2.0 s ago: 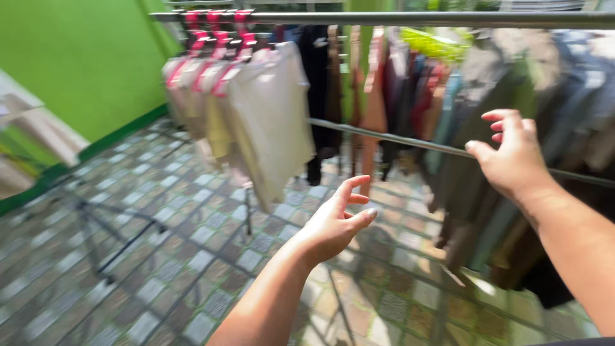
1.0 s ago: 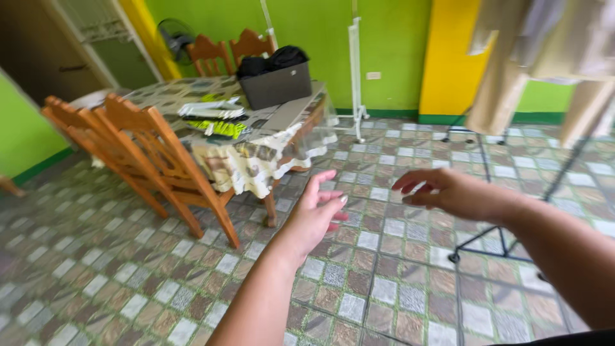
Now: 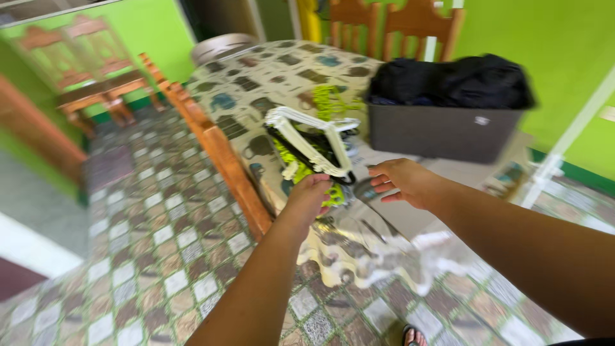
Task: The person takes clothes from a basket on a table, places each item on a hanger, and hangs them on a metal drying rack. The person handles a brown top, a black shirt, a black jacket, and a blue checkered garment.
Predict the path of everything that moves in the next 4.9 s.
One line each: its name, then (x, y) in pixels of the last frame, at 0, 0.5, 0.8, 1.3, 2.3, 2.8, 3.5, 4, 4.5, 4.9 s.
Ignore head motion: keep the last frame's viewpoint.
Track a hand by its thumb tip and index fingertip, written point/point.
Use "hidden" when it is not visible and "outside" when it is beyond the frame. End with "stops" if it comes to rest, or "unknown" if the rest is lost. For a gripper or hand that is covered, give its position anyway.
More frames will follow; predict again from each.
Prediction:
bunch of white hangers: (312, 137) (315, 133) (316, 120) (336, 65) (330, 99) (343, 98) (343, 98) (343, 98) (343, 98) hidden
black trousers: (408, 80) (408, 80) (408, 80) (408, 80) (408, 80) (408, 80) (420, 82) (415, 35) (268, 152) outside
bunch of black hangers: (309, 154) (309, 154) (318, 144) (316, 144) (308, 144) (301, 136) stops
black jacket with satin lining: (485, 80) (485, 80) (485, 80) (485, 80) (485, 80) (485, 80) (490, 84) (513, 72) hidden hidden
left hand: (329, 182)/(330, 179) (306, 157)/(300, 154) (308, 137)/(307, 131) (332, 156)/(325, 148) (318, 140)/(309, 136) (369, 104)/(365, 103) (423, 94)/(406, 63) (406, 18)/(407, 25) (214, 141)/(241, 128) outside
right hand: (371, 169)/(371, 175) (335, 154)/(334, 152) (345, 138)/(343, 141) (353, 81)/(346, 83) (345, 111)/(354, 110) (451, 76)/(468, 47) (509, 78)/(523, 58) (475, 47)/(496, 15) (351, 148)/(345, 77) outside

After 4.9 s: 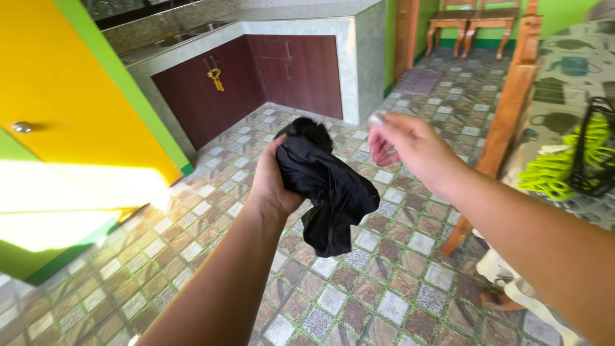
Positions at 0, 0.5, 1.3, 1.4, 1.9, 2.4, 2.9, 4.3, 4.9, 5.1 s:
black trousers: (327, 187) (333, 199) (354, 159) (356, 158) (334, 202) (331, 180) (381, 156) (372, 196) (411, 165) (431, 152)
left hand: (284, 131)/(310, 129) (227, 167)/(216, 161) (334, 185)/(304, 171) (323, 190)/(307, 182) (314, 91)/(322, 104) (275, 150)/(269, 146) (326, 194)/(325, 193) (298, 119)/(313, 109) (406, 79)/(428, 67) (412, 77)/(433, 66)
right hand: (364, 140)/(367, 150) (327, 102)/(324, 107) (383, 10)/(380, 3) (395, 1)/outside (373, 152)/(378, 127) (347, 55)/(341, 61) outside (466, 160)/(469, 159) outside outside

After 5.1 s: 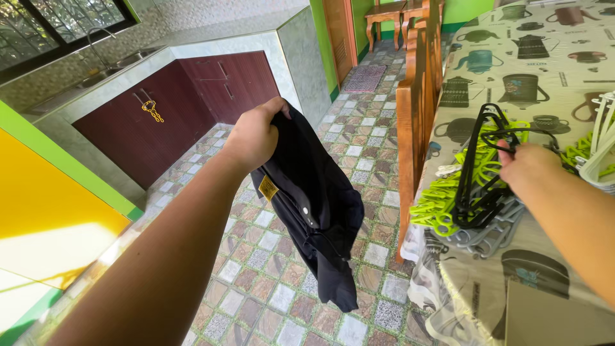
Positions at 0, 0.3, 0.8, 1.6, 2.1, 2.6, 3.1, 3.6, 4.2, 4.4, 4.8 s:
black trousers: (312, 202) (320, 204) (290, 218) (123, 289) (151, 307) (143, 258) (101, 260) (42, 268) outside outside outside
black plastic hanger: (500, 159) (513, 150) (351, 187) (203, 322) (143, 202) (114, 148) (58, 174) outside outside outside outside
left hand: (265, 129)/(286, 113) (268, 121)/(290, 107) (224, 135)/(247, 120) outside outside (38, 215)/(16, 221) outside outside outside outside outside
right hand: (520, 146)/(525, 141) (472, 157)/(487, 149) (358, 214)/(347, 233) (214, 278)/(208, 284) (162, 172)/(148, 175) (129, 128)/(112, 123) (145, 194)/(136, 192) (68, 161)/(64, 166) outside outside outside

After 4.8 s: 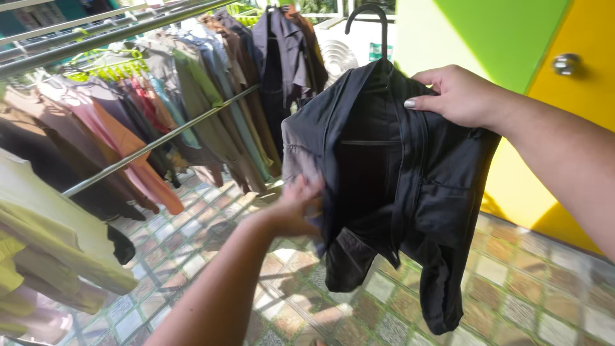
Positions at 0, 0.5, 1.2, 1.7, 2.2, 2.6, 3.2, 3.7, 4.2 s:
black trousers: (389, 183) (348, 112) (314, 68) (318, 72) hidden hidden hidden hidden hidden
black plastic hanger: (377, 101) (338, 57) (285, 16) hidden hidden hidden hidden hidden hidden
left hand: (313, 229)/(317, 184) (304, 156)/(297, 146) (299, 97)/(284, 89) (278, 109)/(259, 100) (224, 236)/(178, 250) unknown
right hand: (408, 106)/(409, 88) (353, 65)/(353, 62) (291, 35)/(288, 32) (273, 50)/(272, 35) (190, 233)/(158, 237) outside unknown

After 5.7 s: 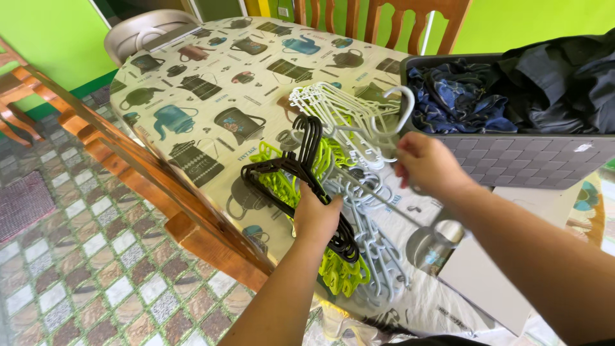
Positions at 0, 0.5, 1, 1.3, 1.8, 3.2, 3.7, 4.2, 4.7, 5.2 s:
bunch of black hangers: (300, 187) (334, 180) (333, 175) (335, 178) (318, 167) (332, 185) stops
pale blue-grey hanger: (394, 168) (469, 191) (469, 188) (457, 171) (465, 252) (444, 268) stops
black jacket with satin lining: (562, 85) (562, 85) (562, 85) (562, 85) (562, 85) hidden outside outside outside outside
left hand: (340, 198)/(304, 179) (368, 192)/(333, 176) (363, 198)/(331, 173) (372, 217)/(339, 184) (354, 231)/(326, 180) outside outside outside unknown
right hand: (397, 153)/(399, 162) (491, 189)/(488, 189) (498, 189)/(498, 182) (500, 176)/(498, 170) (504, 245)/(503, 242) unknown

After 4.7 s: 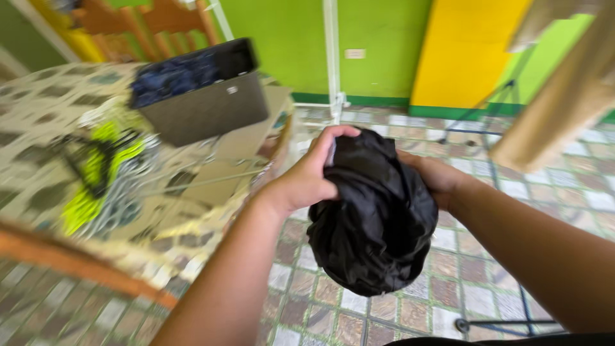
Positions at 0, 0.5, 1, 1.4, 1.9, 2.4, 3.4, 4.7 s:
pale blue-grey hanger: (202, 173) (202, 173) (202, 173) (202, 173) (202, 173) (202, 173) hidden (188, 177)
black jacket with satin lining: (373, 211) (202, 328) outside outside outside outside outside outside
left hand: (344, 197)/(359, 139) outside/(106, 294) outside outside unknown
right hand: (387, 157)/(367, 161) (182, 221)/(194, 223) outside unknown

